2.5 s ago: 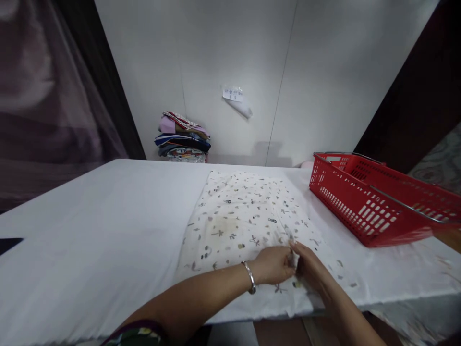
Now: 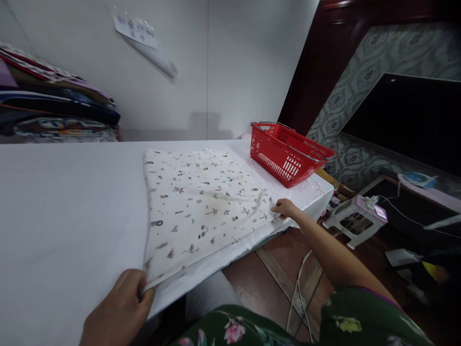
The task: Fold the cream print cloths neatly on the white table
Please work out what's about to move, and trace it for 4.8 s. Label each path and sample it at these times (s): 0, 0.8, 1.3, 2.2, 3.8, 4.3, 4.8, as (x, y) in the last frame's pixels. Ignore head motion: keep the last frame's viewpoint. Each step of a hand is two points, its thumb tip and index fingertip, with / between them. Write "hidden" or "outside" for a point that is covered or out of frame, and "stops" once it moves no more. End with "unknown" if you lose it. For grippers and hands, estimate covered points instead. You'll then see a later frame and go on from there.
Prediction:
cream printed cloth: (205, 200) (210, 203) (196, 202) (155, 36) (108, 236) (111, 227) (131, 216)
right hand: (271, 212)/(276, 210) (273, 212)/(274, 201) (288, 201)/(283, 193) (275, 42)/(277, 32) (196, 187)/(199, 184) (195, 166)/(200, 165) (221, 171)/(225, 170)

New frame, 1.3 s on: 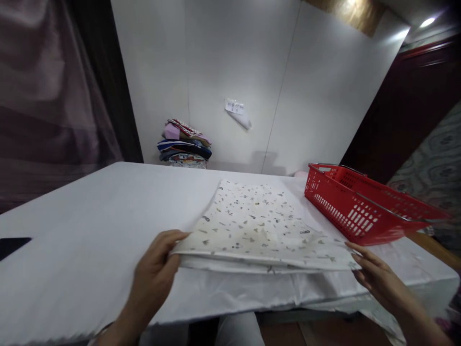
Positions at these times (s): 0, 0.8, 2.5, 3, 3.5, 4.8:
cream printed cloth: (258, 223) (257, 119) (194, 230) (195, 224) (203, 221) (207, 212)
left hand: (178, 254)/(186, 239) (198, 63)/(206, 84) unknown
right hand: (354, 256)/(347, 245) (341, 112)/(343, 106) (253, 211)/(255, 209) (253, 193)/(257, 193) (275, 202)/(278, 202) (281, 205)/(279, 203)

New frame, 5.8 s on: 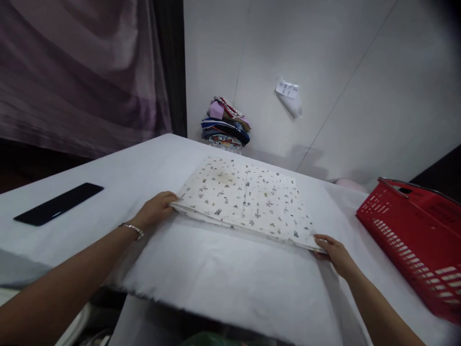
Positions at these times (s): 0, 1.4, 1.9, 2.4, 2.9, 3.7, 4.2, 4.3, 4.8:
cream printed cloth: (247, 197) (241, 209) (243, 208) stops
left hand: (173, 206)/(179, 205) (196, 231)/(197, 233) (208, 228)/(207, 231) (203, 231)/(209, 234) (210, 233)/(210, 235) (205, 233)/(208, 236) (206, 237)/(211, 238) (208, 238)/(213, 236) (212, 233)/(214, 233)
right hand: (316, 240)/(316, 237) (256, 242)/(250, 237) (257, 238)/(252, 237) (260, 241)/(253, 243) (254, 246)/(249, 241) (259, 243)/(251, 239) (257, 243)/(249, 241) (256, 244)/(249, 241) (252, 247)/(248, 241)

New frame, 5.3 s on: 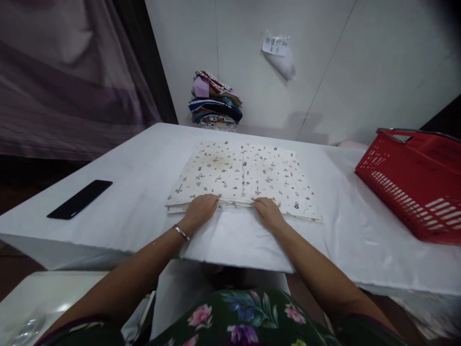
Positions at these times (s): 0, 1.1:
left hand: (217, 201)/(216, 203) (181, 200)/(188, 199)
right hand: (257, 206)/(251, 206) (267, 208)/(257, 200)

